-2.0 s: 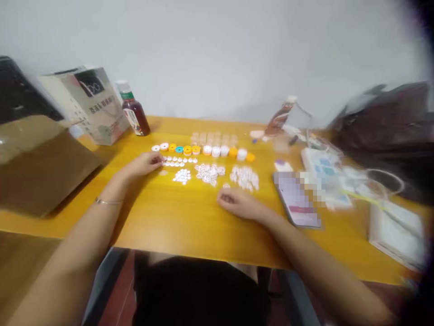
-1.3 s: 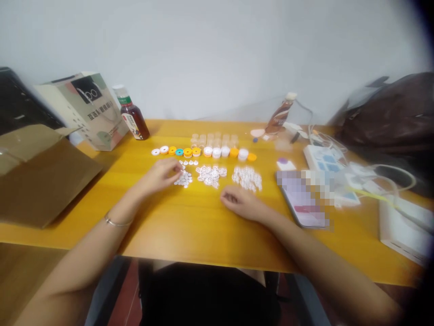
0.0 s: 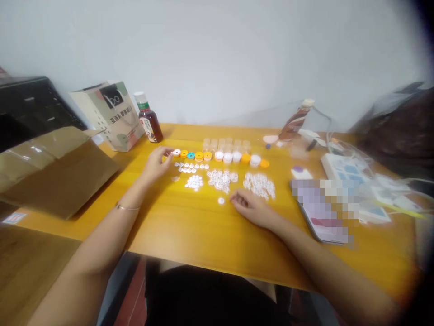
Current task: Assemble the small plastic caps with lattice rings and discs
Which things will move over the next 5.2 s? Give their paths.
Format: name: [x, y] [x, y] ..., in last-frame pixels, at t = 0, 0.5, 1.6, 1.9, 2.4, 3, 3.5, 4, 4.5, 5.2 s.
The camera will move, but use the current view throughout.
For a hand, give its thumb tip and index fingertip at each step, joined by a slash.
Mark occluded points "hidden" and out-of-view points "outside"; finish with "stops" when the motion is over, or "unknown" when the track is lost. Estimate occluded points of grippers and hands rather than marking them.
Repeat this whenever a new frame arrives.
white plastic cap: [167, 153] [168, 154] [221, 199] stops
small translucent disc: hidden hidden hidden hidden hidden hidden hidden [191, 171] [222, 192] [226, 194]
left hand: [174, 155]/[175, 153] [173, 158]/[169, 152] [221, 206]/[228, 189] [222, 207]/[229, 192] [220, 203]/[224, 187] [178, 178]/[178, 177] [178, 177]/[177, 178] [191, 175]/[191, 175] [220, 192]/[220, 195] [222, 198]/[226, 195]
right hand: [233, 201]/[231, 203] [233, 201]/[232, 204] [237, 202]/[233, 200] [233, 202]/[230, 201] [231, 205]/[228, 198] [231, 204]/[228, 199] [230, 204]/[227, 200] [234, 194]/[233, 197] [223, 195]/[224, 196] [225, 195]/[226, 200]

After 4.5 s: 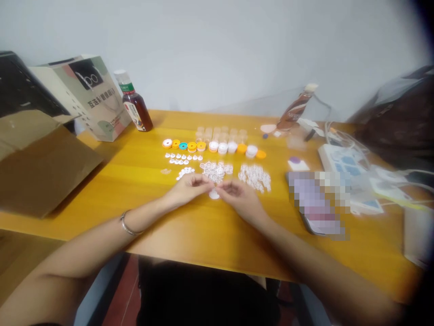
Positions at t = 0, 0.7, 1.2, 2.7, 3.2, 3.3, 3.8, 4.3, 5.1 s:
small translucent disc: [215, 186] [219, 188] [218, 188] [218, 192] stops
left hand: [213, 186]/[214, 189] [215, 192]/[219, 189] [214, 194]/[217, 192] [212, 199]/[220, 195] [212, 201]/[221, 196] [212, 201]/[221, 197] [212, 200]/[220, 196] [212, 200]/[220, 196] [212, 208]/[219, 201]
right hand: [216, 189]/[218, 190] [219, 190]/[220, 194] [221, 191]/[221, 191] [222, 200]/[220, 193] [222, 200]/[218, 196] [223, 200]/[218, 196] [223, 200]/[218, 195] [222, 200]/[217, 196] [222, 202]/[216, 203]

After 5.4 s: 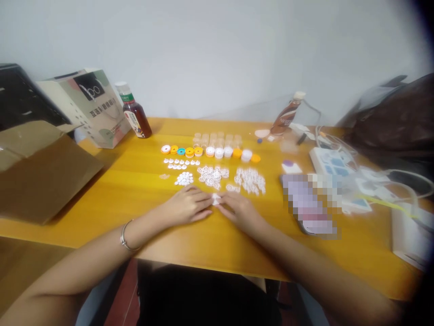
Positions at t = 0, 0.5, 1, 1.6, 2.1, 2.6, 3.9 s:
small white plastic insert: hidden hidden [191, 178] [213, 192] [212, 197] [211, 201] hidden
left hand: [211, 212]/[217, 203] [185, 176]/[190, 173] [190, 177]/[191, 178] [210, 201]/[211, 200] [209, 201]/[213, 202] [206, 206]/[216, 202] [183, 178]/[185, 178]

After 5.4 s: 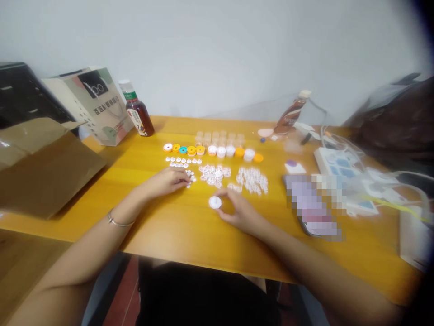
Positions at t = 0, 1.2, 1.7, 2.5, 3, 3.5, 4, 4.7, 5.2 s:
small white plastic insert: [189, 182] [213, 199] [215, 201] [213, 201] [213, 201] [213, 202] [213, 201] hidden hidden
left hand: [188, 184]/[192, 185] [209, 201]/[215, 200] [213, 205]/[217, 205] [207, 203]/[214, 203] [207, 208]/[214, 208] [206, 209]/[214, 208] [206, 211]/[215, 209] [207, 209]/[216, 206] [207, 214]/[214, 210]

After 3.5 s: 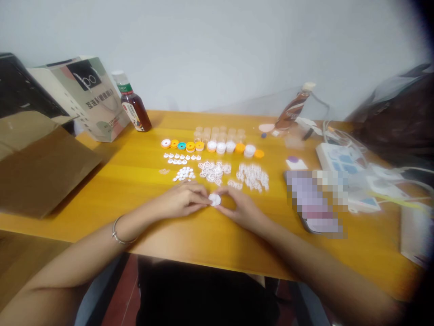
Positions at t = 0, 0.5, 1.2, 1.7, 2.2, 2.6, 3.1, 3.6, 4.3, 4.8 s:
orange plastic cap: [258, 154] [258, 154] [258, 154] [258, 154] [258, 154] [258, 154] [258, 154] [248, 153] [227, 152] [205, 181]
left hand: [206, 206]/[214, 206] [205, 208]/[215, 207] [207, 207]/[216, 204] [207, 212]/[214, 208] [207, 193]/[211, 190] [212, 196]/[212, 197] [210, 184]/[210, 184] [263, 155]/[263, 155] [227, 159]/[234, 146] [200, 185]/[208, 172]

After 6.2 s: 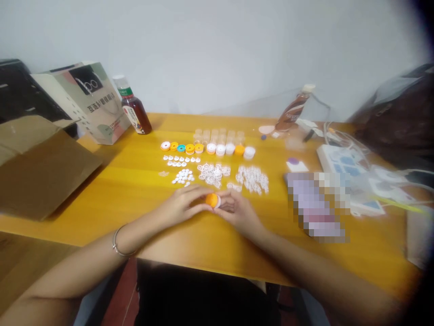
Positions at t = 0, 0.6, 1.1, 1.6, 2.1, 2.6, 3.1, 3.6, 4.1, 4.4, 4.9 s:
white lattice ring: hidden hidden hidden [245, 180] [241, 181] [224, 180] [246, 160] [237, 167] [222, 180] [218, 182] [213, 189]
white lattice ring: hidden hidden [230, 186] [230, 186] [230, 186] [230, 186] [230, 186] [229, 180] [212, 176] [208, 175] [210, 186]
left hand: [210, 208]/[216, 193] [210, 211]/[220, 196] [209, 214]/[217, 199] [207, 213]/[218, 198] [211, 216]/[222, 199] [213, 179]/[214, 168] [224, 184]/[231, 181] [227, 185]/[228, 185] [210, 178]/[213, 171] [209, 179]/[212, 170] [207, 187]/[217, 183]
right hand: [212, 211]/[216, 200] [211, 213]/[217, 204] [213, 215]/[214, 203] [245, 178]/[250, 179] [241, 179]/[243, 182] [224, 180]/[226, 183] [244, 166]/[247, 160] [236, 172]/[238, 170] [223, 184]/[224, 181] [221, 187]/[221, 183] [216, 192]/[216, 188]

